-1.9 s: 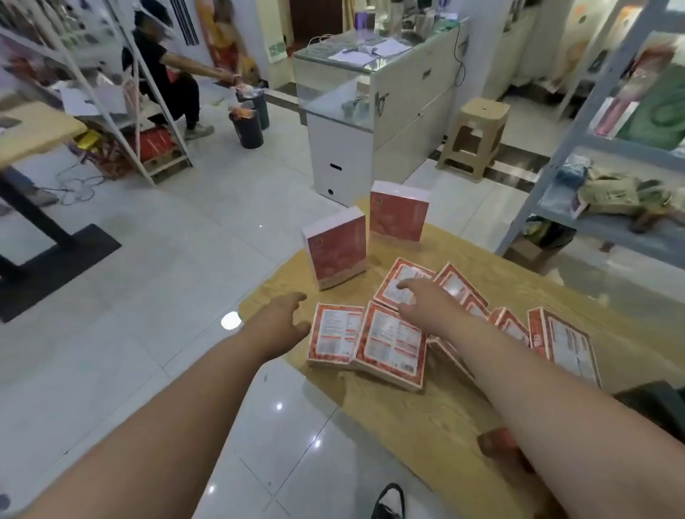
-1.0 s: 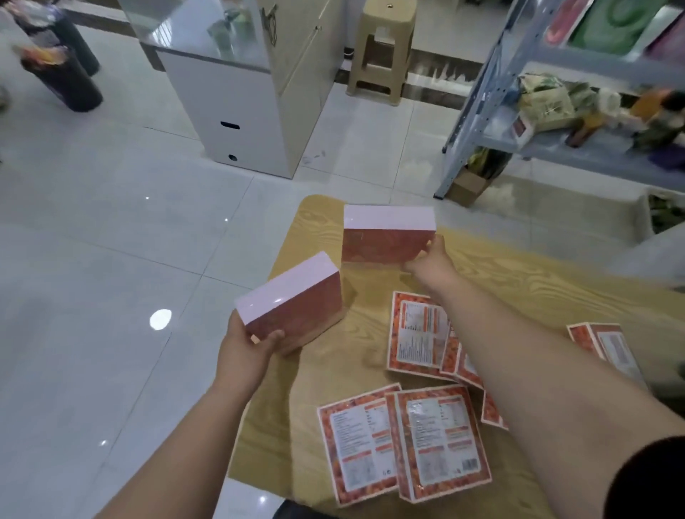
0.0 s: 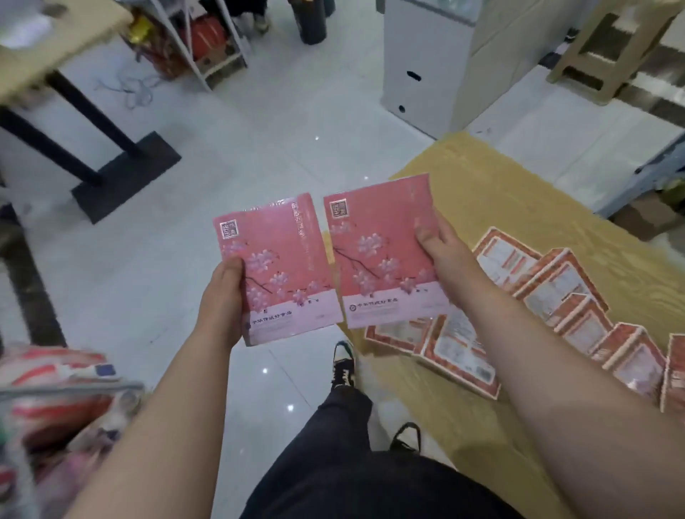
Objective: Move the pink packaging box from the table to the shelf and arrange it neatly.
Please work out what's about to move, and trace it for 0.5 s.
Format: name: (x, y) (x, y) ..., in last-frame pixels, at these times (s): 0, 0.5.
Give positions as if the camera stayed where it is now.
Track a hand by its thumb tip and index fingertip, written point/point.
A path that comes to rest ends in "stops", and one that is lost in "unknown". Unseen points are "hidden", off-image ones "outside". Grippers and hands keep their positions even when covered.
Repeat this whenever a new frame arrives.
pink blossom-print box: (278, 268) (127, 484)
pink blossom-print box: (385, 250) (235, 392)
left hand: (239, 250)/(255, 255) (77, 518)/(94, 499)
right hand: (411, 218)/(415, 199) (224, 359)/(228, 342)

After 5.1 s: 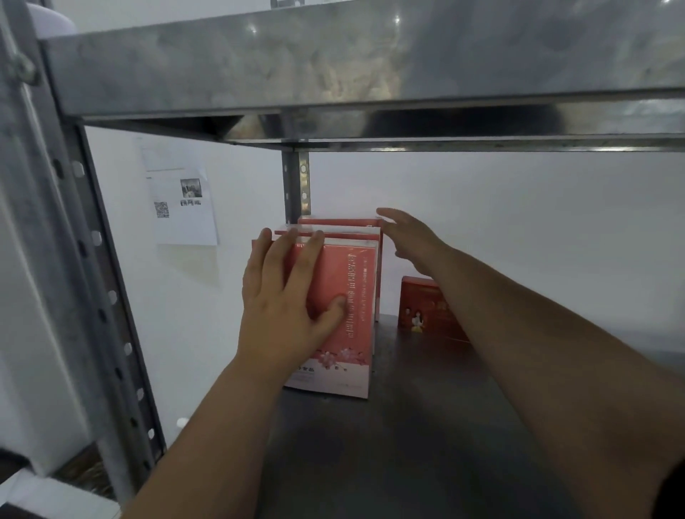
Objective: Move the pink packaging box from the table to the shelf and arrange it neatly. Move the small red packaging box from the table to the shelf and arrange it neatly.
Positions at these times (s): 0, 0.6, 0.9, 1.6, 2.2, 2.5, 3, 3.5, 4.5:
pink blossom-print box: (324, 318) (324, 318) (323, 319) (310, 310) stops
left hand: (345, 290)/(311, 233) (345, 292)/(311, 236) (338, 294)/(314, 237) (436, 506)/(447, 446) unknown
right hand: (378, 218)/(377, 209) (377, 224)/(377, 220) (375, 225)/(384, 210) (473, 494)/(476, 434) unknown

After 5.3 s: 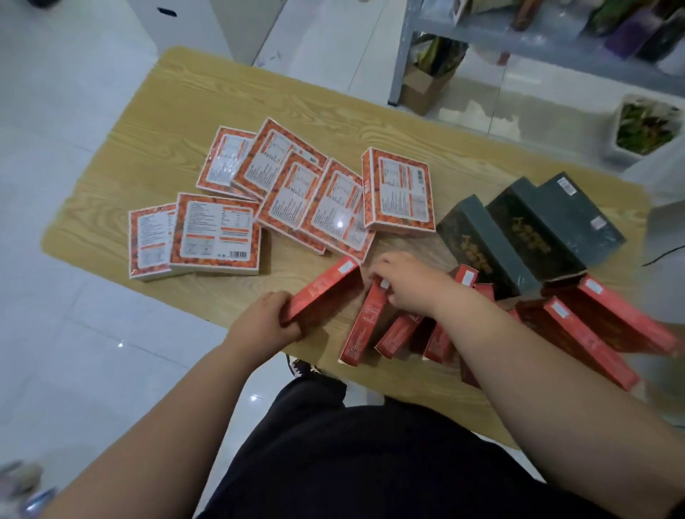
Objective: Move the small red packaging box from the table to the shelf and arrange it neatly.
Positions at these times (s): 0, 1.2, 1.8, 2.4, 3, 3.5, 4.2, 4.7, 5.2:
small red deer-print box: (323, 294) outside hidden hidden hidden hidden hidden hidden hidden
small red deer-print box: (364, 321) outside outside hidden hidden hidden hidden hidden hidden
left hand: (299, 326)/(296, 308) outside outside unknown
right hand: (388, 296)/(367, 275) outside outside unknown

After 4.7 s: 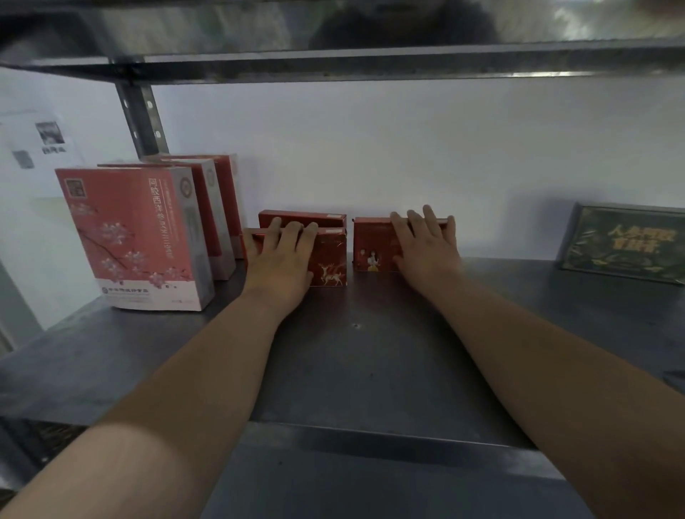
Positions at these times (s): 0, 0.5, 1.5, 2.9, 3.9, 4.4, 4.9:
small red deer-print box: (296, 258) (296, 257) (300, 239) stops
left hand: (311, 269)/(310, 219) (307, 274)/(305, 221) (419, 497)/(418, 396) unknown
right hand: (398, 253)/(397, 208) (399, 253)/(396, 211) outside/(471, 434) unknown

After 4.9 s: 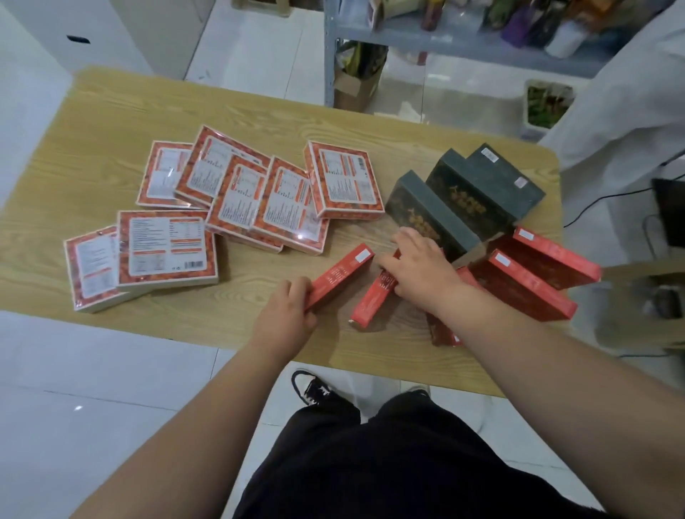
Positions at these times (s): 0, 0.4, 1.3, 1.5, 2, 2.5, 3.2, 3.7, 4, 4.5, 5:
small red deer-print box: (338, 277) (259, 314) outside outside outside hidden hidden hidden hidden hidden hidden
small red deer-print box: (376, 294) (338, 310) (291, 464) outside outside hidden hidden hidden hidden hidden hidden
left hand: (309, 314)/(307, 292) (232, 337)/(221, 315) outside outside outside unknown
right hand: (397, 277)/(382, 260) (369, 309)/(359, 288) (276, 412)/(279, 412) outside/(174, 509) outside unknown

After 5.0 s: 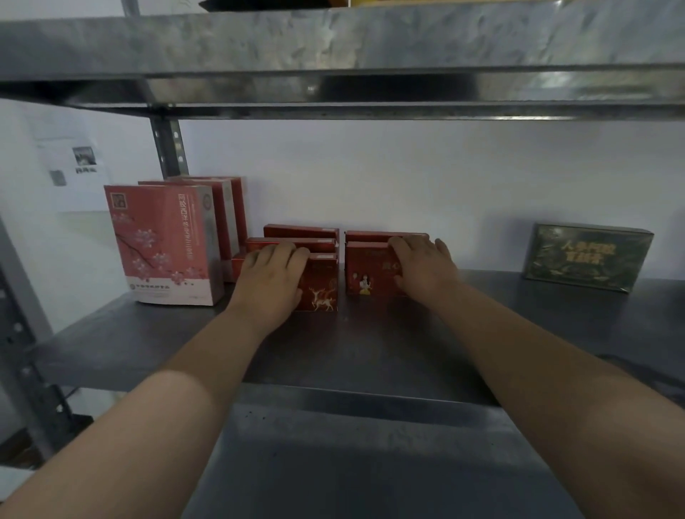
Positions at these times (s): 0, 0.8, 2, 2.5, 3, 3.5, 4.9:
small red deer-print box: (287, 282) (281, 297) hidden hidden hidden hidden hidden
small red deer-print box: (390, 270) (388, 290) hidden hidden hidden hidden hidden
left hand: (296, 293)/(302, 253) (433, 469)/(428, 396) unknown
right hand: (399, 279)/(394, 243) (470, 511)/(472, 438) unknown

